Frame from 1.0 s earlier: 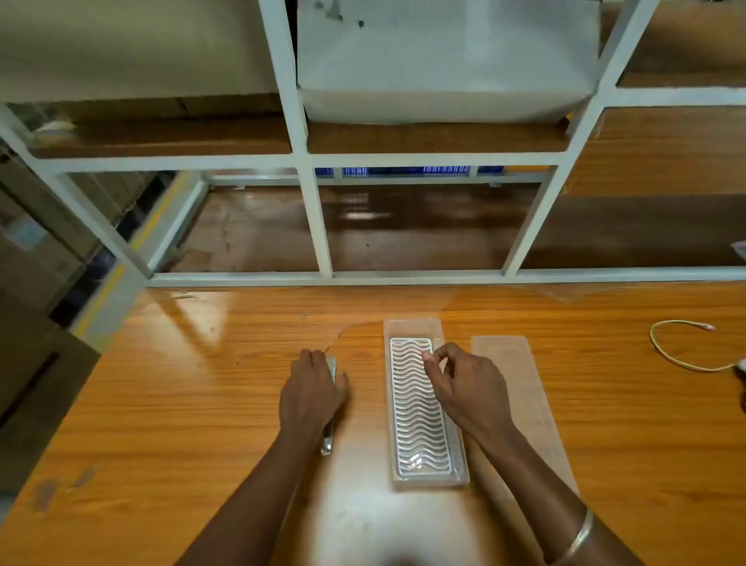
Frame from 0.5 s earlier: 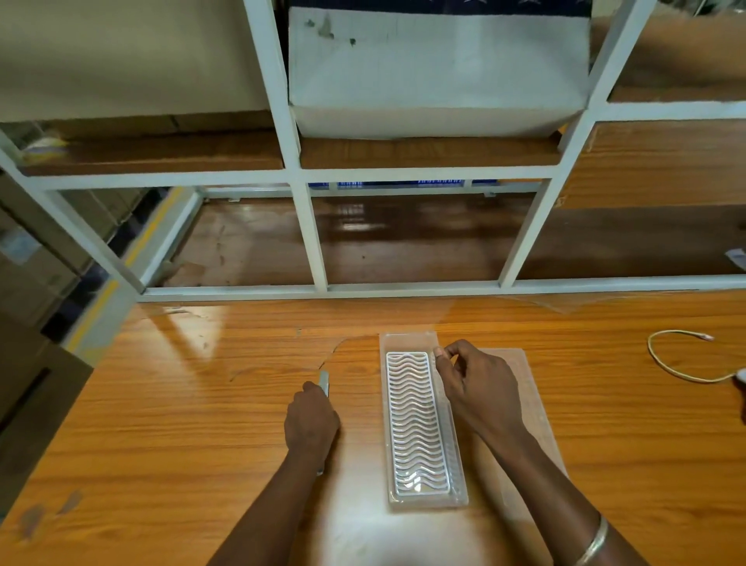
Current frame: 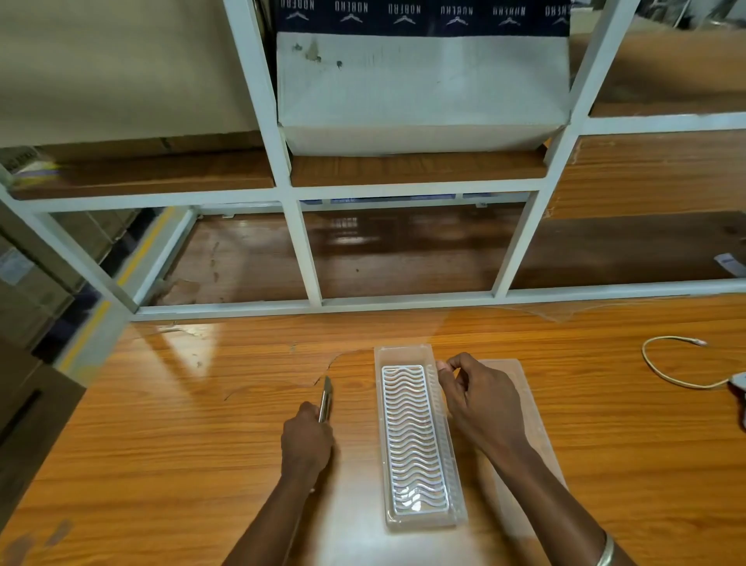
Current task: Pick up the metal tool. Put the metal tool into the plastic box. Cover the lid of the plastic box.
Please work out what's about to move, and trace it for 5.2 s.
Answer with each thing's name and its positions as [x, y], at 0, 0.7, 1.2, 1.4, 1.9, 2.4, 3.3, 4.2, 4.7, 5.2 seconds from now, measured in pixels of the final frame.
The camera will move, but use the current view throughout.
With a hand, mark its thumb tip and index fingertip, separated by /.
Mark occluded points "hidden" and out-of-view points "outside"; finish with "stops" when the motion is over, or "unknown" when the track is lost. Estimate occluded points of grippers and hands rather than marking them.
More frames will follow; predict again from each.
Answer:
silver metal utility knife: [321, 429] [350, 386] [355, 384] [358, 388] [412, 419] [415, 438] stops
translucent plastic lid: [519, 446] [519, 446] [519, 446] [519, 446] [519, 446] [519, 446] [499, 428] [413, 438] stops
left hand: [322, 424]/[321, 419] [354, 374]/[349, 363] [369, 399]/[355, 352] [374, 403]/[356, 355] [404, 415]/[416, 400] [408, 415]/[410, 405] [376, 407]/[384, 402] [389, 403]/[379, 393] [385, 407]/[376, 406] [400, 503]/[389, 470]
right hand: [441, 362]/[445, 375] [442, 359]/[444, 370] [445, 358]/[445, 368] [445, 361]/[446, 371] [470, 379]/[474, 393] [494, 426]/[512, 423] [460, 418]/[507, 384] [376, 426]/[429, 384] [430, 417]/[440, 385] [428, 419]/[442, 412]

